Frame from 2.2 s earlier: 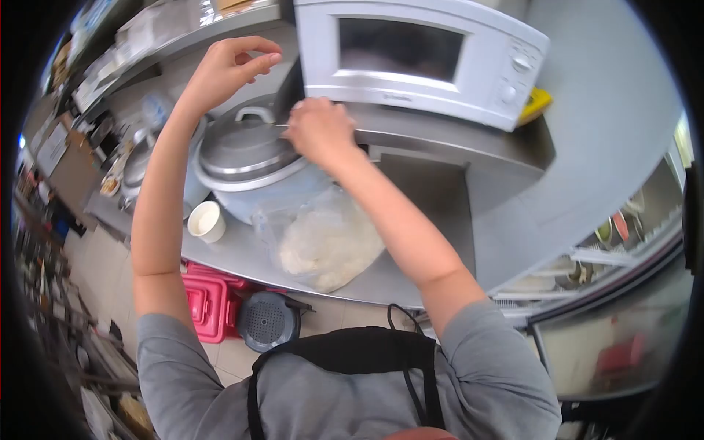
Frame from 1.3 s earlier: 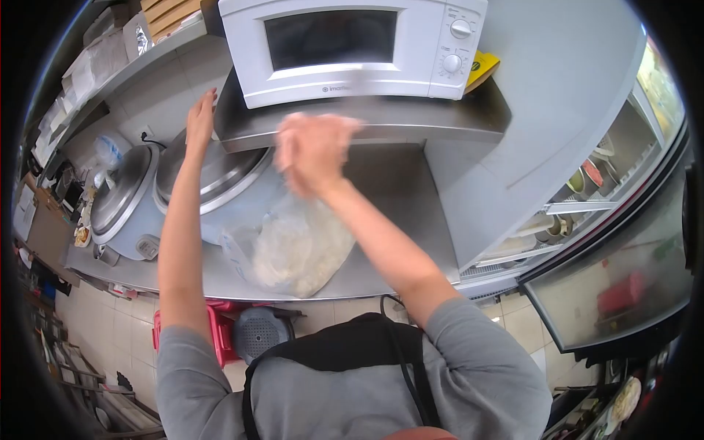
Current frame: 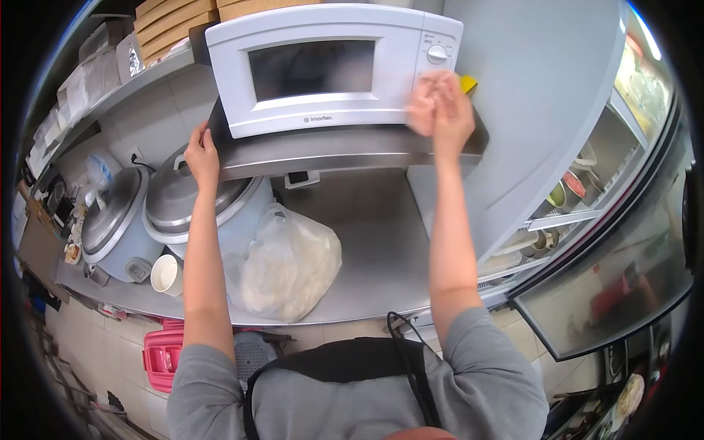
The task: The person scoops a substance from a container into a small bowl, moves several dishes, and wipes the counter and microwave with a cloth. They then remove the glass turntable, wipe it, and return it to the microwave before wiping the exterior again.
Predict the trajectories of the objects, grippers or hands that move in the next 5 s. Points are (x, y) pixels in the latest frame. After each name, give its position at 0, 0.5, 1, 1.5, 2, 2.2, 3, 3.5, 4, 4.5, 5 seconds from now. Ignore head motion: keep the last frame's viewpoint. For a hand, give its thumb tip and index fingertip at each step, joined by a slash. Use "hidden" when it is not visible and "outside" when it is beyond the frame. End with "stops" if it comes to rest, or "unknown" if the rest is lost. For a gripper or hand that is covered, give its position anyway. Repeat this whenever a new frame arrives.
pink cloth: (429, 103) (422, 113) (418, 129) (250, 146) (467, 144) (465, 166) (438, 146) (346, 156) (247, 52) (425, 19) (250, 109)
right hand: (441, 93)/(447, 78) (432, 86)/(438, 81) (433, 104)/(440, 99) (241, 146)/(238, 143) (466, 148)/(460, 139) (459, 158)/(457, 153) (435, 126)/(436, 129) (340, 132)/(340, 130) (231, 56)/(215, 32) (410, 41)/(411, 18) (255, 127)/(230, 120)

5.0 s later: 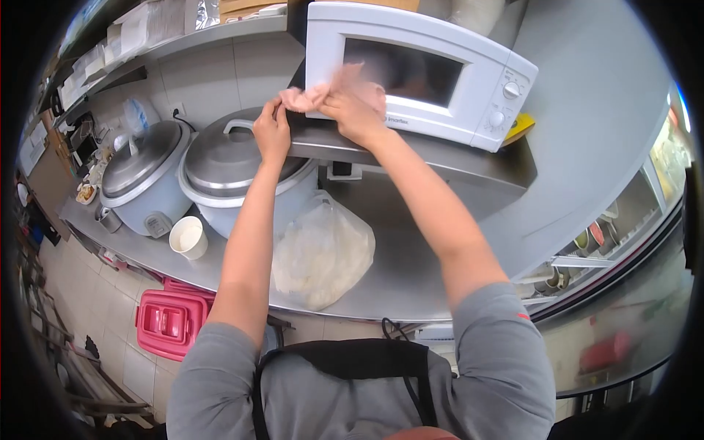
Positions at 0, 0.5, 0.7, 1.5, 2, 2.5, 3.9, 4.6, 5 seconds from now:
pink cloth: (336, 93) (504, 157) (508, 163) (406, 260) (309, 108) (295, 96) (292, 162) (287, 164) (315, 161)
white microwave door: (400, 73) (400, 73) (400, 73) (369, 122) (328, 105) (307, 112) (259, 128) (251, 130) (241, 123)
small food scrap: hidden hidden hidden (481, 124) hidden hidden (305, 110) (296, 115) (328, 105)
left hand: (281, 102)/(279, 95) (283, 101)/(281, 95) (283, 102)/(281, 95) (516, 138)/outside (144, 33)/outside (128, 49)/(175, 5) (106, 64)/(144, 25) (103, 67)/(137, 31) (76, 87)/(102, 48)
right hand: (336, 111)/(313, 98) (512, 164)/(506, 161) (488, 142)/(497, 140) (414, 247)/(406, 239) (257, 151)/(245, 122) (285, 100)/(279, 84) (272, 116)/(272, 107) (264, 115)/(269, 103) (297, 107)/(304, 97)

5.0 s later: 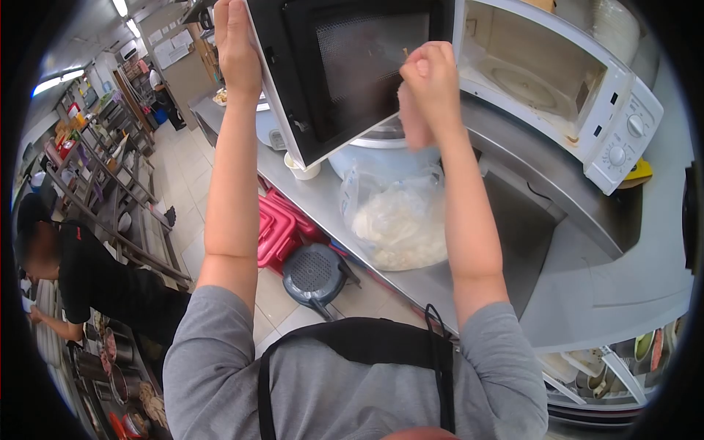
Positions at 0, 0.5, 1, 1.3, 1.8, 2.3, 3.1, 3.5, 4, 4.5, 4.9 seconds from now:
pink cloth: (414, 114) (427, 197) (415, 196) (395, 184) (415, 179) (429, 231) (457, 81) (398, 56) (443, 77) (348, 13) outside
white microwave door: (352, 62) (356, 61) (355, 61) (353, 61) (358, 63) (358, 63) (358, 59) (354, 52) (354, 55) (351, 50) (363, 46)
small food scrap: (406, 52) (348, 174) (362, 171) (361, 187) hidden hidden hidden hidden hidden hidden hidden
left hand: (213, 8)/outside (229, 1)/outside (230, 3)/outside (229, 1)/outside (379, 150)/(385, 128) (367, 261)/(369, 255) (253, 36)/(266, 22) stops
right hand: (406, 62)/(415, 57) (384, 179)/(385, 169) (385, 181)/(371, 163) (382, 185)/(357, 132) (413, 123)/(406, 120) (431, 199)/(434, 196) (431, 71)/(425, 67) (391, 46)/(388, 34) (436, 76)/(430, 67) (349, 2)/outside (320, 13)/outside

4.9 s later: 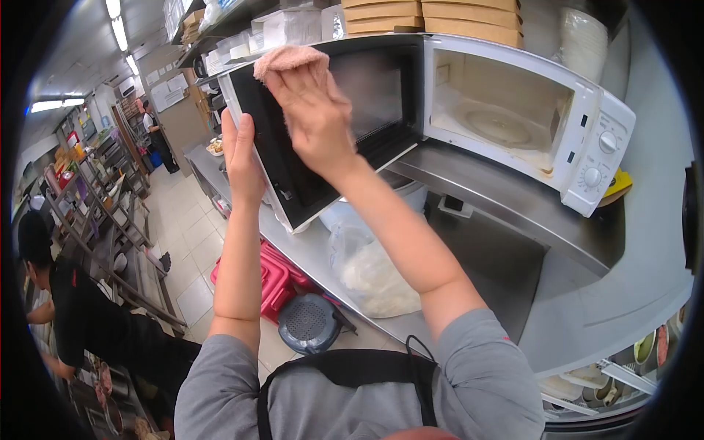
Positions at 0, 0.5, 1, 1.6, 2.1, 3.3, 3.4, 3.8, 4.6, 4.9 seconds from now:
pink cloth: (295, 73) (392, 148) (326, 185) (422, 100) (590, 138) (470, 303) (470, 325) (511, 303) (512, 311) (527, 271)
white microwave door: (336, 115) (330, 120) (329, 119) (391, 146) (491, 155) (467, 162) (398, 144) (326, 114) stops
left hand: (241, 111)/(248, 94) (239, 112)/(247, 95) (232, 113)/(247, 98) (321, 29)/outside (589, 79)/(595, 88) (524, 82)/(532, 59) (438, 69)/(442, 10) (239, 130)/(226, 104) (381, 256)/(385, 240) (407, 238)/(417, 224)
right hand: (294, 89)/(282, 65) (392, 132)/(402, 125) (332, 176)/(315, 170) (446, 27)/(446, 13) (590, 123)/(598, 104) (475, 301)/(471, 293) (491, 313)/(491, 301) (506, 298)/(513, 284) (505, 309)/(514, 297) (519, 269)/(525, 259)

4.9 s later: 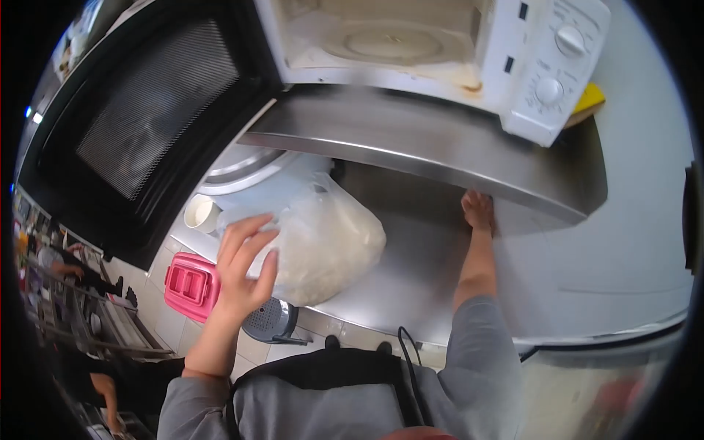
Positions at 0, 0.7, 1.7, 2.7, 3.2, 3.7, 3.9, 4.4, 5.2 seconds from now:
pink cloth: (475, 202) (428, 329) (402, 278) (346, 296) (398, 247) (405, 223) (335, 301) (355, 316) (408, 250)
glass turntable plate: (391, 44) (390, 42) (345, 257) (360, 277) (364, 283) (364, 279) (358, 257) (341, 256) (349, 272)
left hand: (269, 247)/(272, 228) (345, 25)/(337, 27) (257, 221)/(265, 212) (303, 267)/(334, 245) (306, 262)/(338, 247) (310, 252)/(339, 243) (290, 231)/(326, 222) (273, 237)/(307, 221) (286, 250)/(318, 233)
right hand: (466, 201)/(469, 188) (417, 324)/(422, 311) (488, 257)/(419, 225) (325, 287)/(332, 252) (368, 244)/(391, 205) (388, 217)/(410, 186) (318, 303)/(308, 283) (347, 330)/(325, 317) (396, 240)/(401, 212)

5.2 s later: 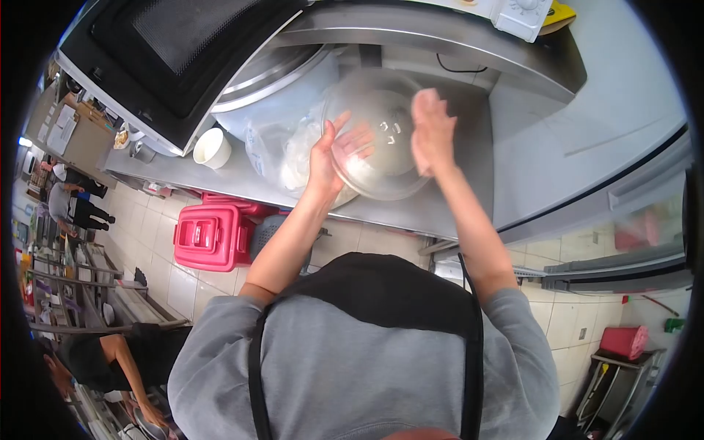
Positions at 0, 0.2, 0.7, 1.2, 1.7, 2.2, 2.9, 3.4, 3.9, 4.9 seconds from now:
pink cloth: (429, 128) (382, 166) (395, 114) (428, 147) (374, 177) (423, 163) (397, 212) (466, 196) (441, 126) (458, 161)
glass turntable plate: (384, 134) (382, 143) (390, 147) (371, 128) (389, 126) (365, 132) (323, 152) (313, 160) (322, 177) (347, 80)
left hand: (325, 117)/(348, 112) (332, 125)/(351, 119) (340, 127)/(362, 124) (311, 118)/(335, 110) (313, 114)/(327, 135) (295, 113)/(314, 117) (256, 143)/(273, 145) (248, 152)/(265, 153) (253, 165)/(271, 166) (256, 76)/(281, 75)
right hand: (417, 119)/(419, 96) (360, 165)/(351, 140) (385, 113)/(382, 94) (425, 139)/(426, 118) (393, 139)/(362, 134) (424, 126)/(419, 132) (375, 201)/(379, 189) (451, 185)/(472, 171) (423, 121)/(422, 115) (453, 141)/(456, 135)

